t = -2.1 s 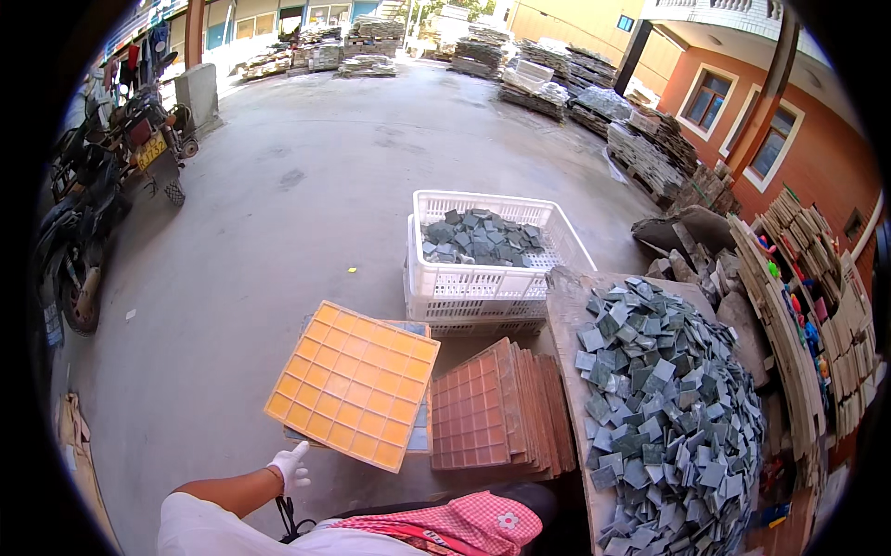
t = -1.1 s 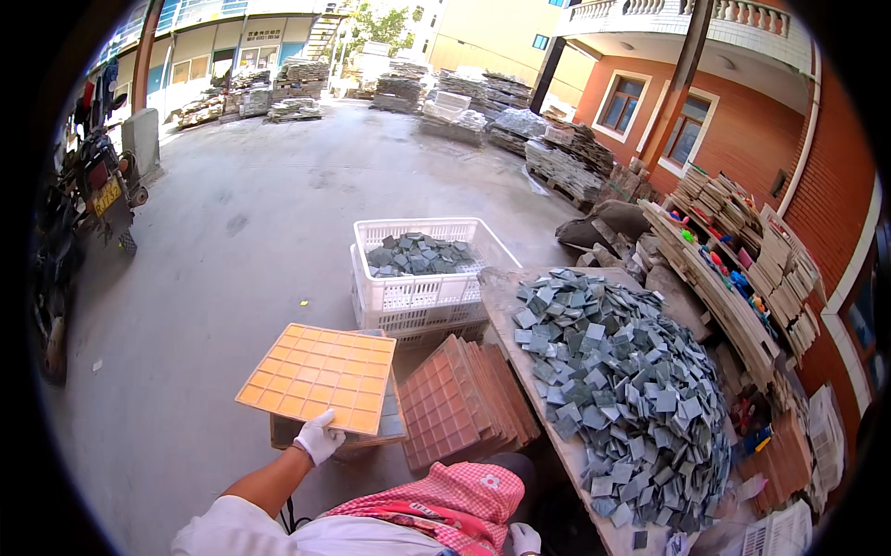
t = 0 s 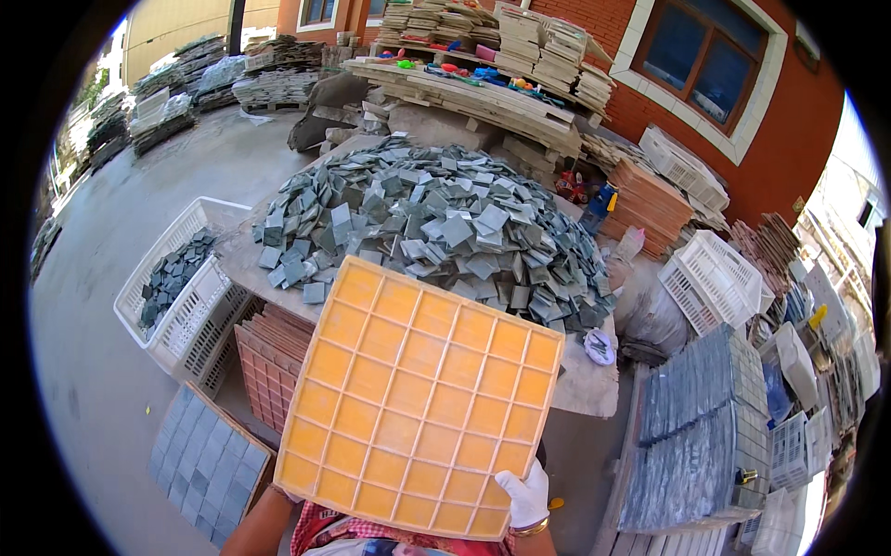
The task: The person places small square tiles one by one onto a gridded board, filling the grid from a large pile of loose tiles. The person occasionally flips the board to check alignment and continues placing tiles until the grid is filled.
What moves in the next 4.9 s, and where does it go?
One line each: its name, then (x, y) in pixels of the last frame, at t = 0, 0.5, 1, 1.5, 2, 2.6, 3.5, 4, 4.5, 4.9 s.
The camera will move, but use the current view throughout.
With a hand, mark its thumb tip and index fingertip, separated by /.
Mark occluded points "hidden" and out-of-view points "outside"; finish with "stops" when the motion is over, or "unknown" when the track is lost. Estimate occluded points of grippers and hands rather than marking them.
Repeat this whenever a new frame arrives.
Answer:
yellow gridded board: (422, 400) (422, 452) (432, 436) stops
bunch of gray-green tiles: hidden hidden hidden (465, 246) (479, 244) (470, 339) (440, 399) (446, 393) (437, 397) (438, 412)
left hand: (314, 453)/(341, 447) (326, 466)/(335, 450) (347, 441)/(352, 427) (416, 261)/(395, 231) (461, 244)/(449, 213) (459, 343)/(463, 307) (403, 342)/(381, 308) (422, 292)/(406, 266) (412, 306)/(402, 273) (406, 405)/(399, 364)
right hand: (494, 472)/(504, 450) (500, 501)/(500, 485) (495, 482)/(497, 468) (534, 270)/(552, 257) (515, 235)/(516, 236) (476, 351)/(503, 324) (441, 348)/(454, 308) (461, 297)/(472, 275) (436, 403)/(447, 371) (408, 477)/(404, 458)

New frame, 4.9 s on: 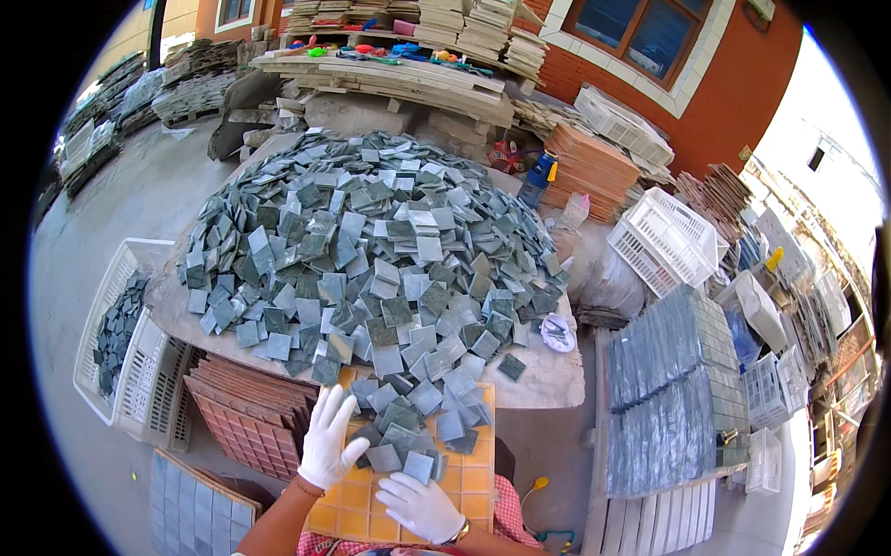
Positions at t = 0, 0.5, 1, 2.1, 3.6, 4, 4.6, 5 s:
dark square stone tile: hidden hidden (477, 404) (481, 465) (424, 508) (469, 531) stops
blue-gray square stone tile: hidden hidden (368, 461) (368, 461) hidden (181, 405) hidden hidden
left hand: (369, 441)/(352, 399) (391, 487)/(390, 453) (374, 501)/(364, 463) (362, 506)/(349, 477) (402, 519)/(392, 483) (182, 415)/(181, 410) (374, 441)/(366, 427) (336, 490)/(333, 469)
right hand: (391, 508)/(382, 491) (411, 495)/(407, 478) (468, 406)/(473, 390) (490, 465)/(486, 450) (423, 516)/(427, 501) (459, 493)/(457, 478) (440, 491)/(441, 475) (453, 502)/(454, 488)

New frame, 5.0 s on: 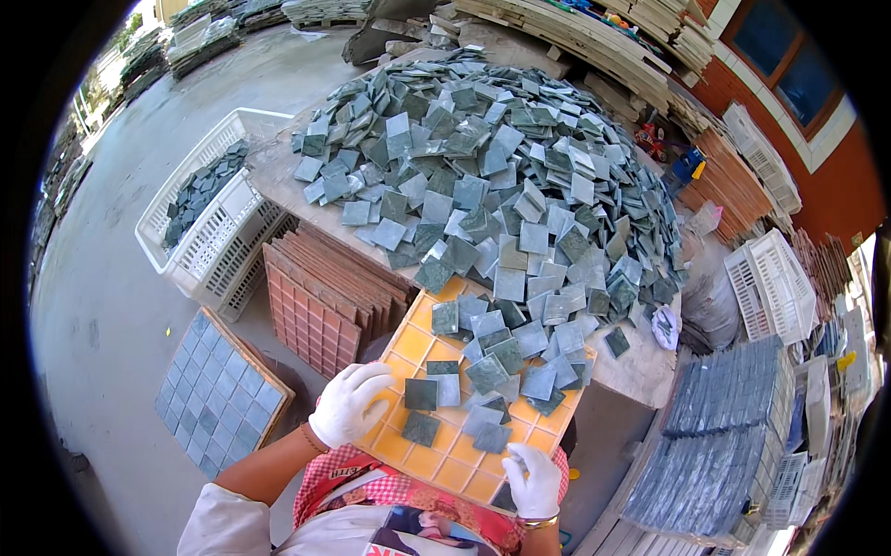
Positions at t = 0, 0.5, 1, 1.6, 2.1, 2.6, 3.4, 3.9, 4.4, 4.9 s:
dark square stone tile: (420, 430) (420, 430) (420, 430) (420, 430) (420, 430) (420, 430) (425, 437) (398, 447) stops
dark square stone tile: (420, 395) (407, 393) (387, 418) (442, 359) (434, 380) (368, 408) (366, 434) (368, 432) hidden hidden
left hand: (388, 405)/(397, 381) (402, 412)/(405, 375) (385, 434)/(388, 404) (437, 382)/(437, 339) (395, 340)/(457, 361) (365, 408)/(374, 390) (360, 445)/(375, 417) (360, 445)/(371, 415) (388, 458)/(398, 430) (434, 416)/(442, 379)
right hand: (503, 460)/(512, 446) (503, 461)/(511, 447) (515, 272)/(545, 252) (580, 253)/(575, 248) (457, 408)/(463, 371) (467, 441)/(472, 419) (422, 453)/(436, 423) (397, 464)/(411, 436) (462, 457)/(484, 426) (482, 448)/(496, 429)

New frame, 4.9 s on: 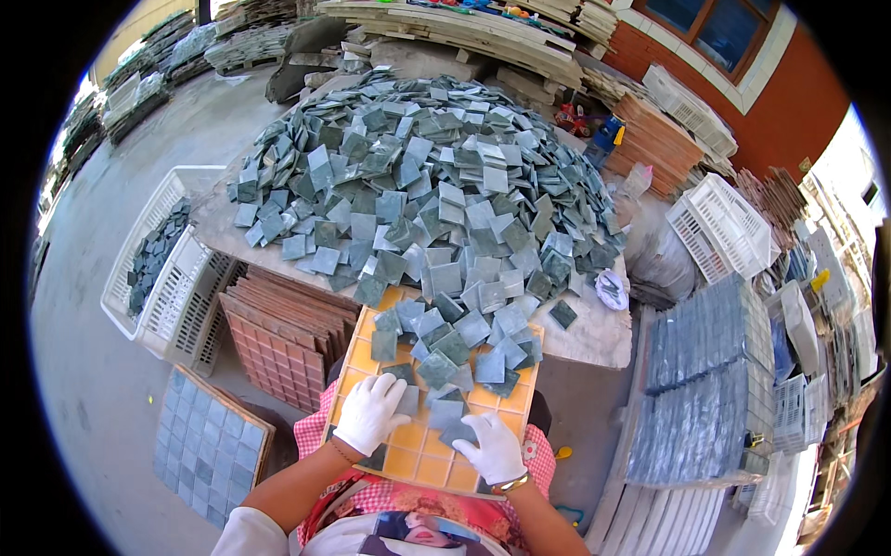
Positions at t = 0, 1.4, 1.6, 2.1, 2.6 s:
gray square stone tile: (406, 402) (404, 453) (403, 453) (407, 466) (408, 466)
gray square stone tile: (459, 434) (432, 471) stops
gray square stone tile: (445, 414) (445, 414) (447, 413) (464, 437) (473, 476)
left hand: (405, 421)/(403, 385) (397, 461)/(406, 435) (396, 473)/(402, 439) (400, 481)/(413, 452) (396, 471)/(413, 456)
right hand: (457, 442)/(466, 421) (442, 474)/(445, 444) (452, 442)/(458, 411) (460, 453)/(472, 423) (484, 469)/(476, 462)

